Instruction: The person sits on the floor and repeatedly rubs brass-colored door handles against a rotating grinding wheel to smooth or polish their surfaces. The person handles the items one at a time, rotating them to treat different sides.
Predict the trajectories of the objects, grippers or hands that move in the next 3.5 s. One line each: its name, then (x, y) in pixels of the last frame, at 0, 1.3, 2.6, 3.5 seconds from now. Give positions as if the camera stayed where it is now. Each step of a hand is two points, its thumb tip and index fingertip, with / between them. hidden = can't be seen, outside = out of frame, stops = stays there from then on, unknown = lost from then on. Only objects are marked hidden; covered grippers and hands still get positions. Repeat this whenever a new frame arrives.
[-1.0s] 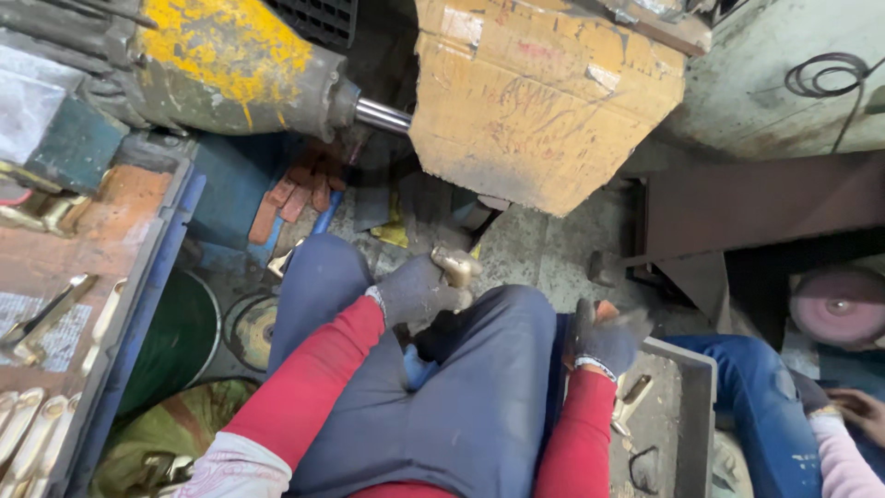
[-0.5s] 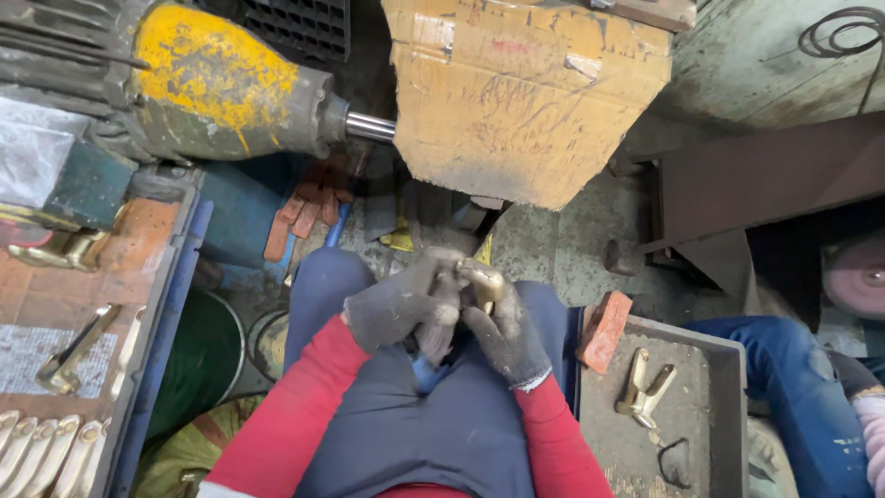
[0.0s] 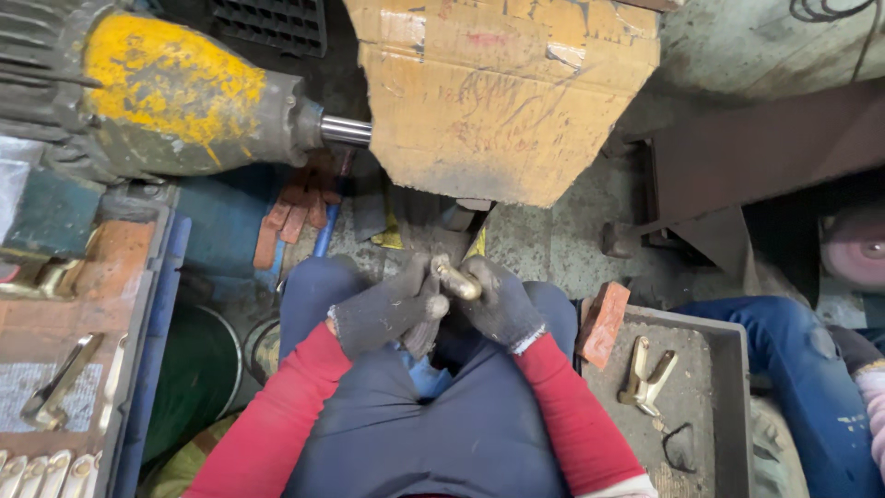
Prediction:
left hand: (441, 309)/(441, 280) (446, 265)/(440, 265) (443, 267)/(440, 264) (438, 268)/(434, 264)
right hand: (455, 289)/(460, 275) (457, 266)/(460, 255) (452, 278)/(458, 270) (437, 288)/(447, 278)

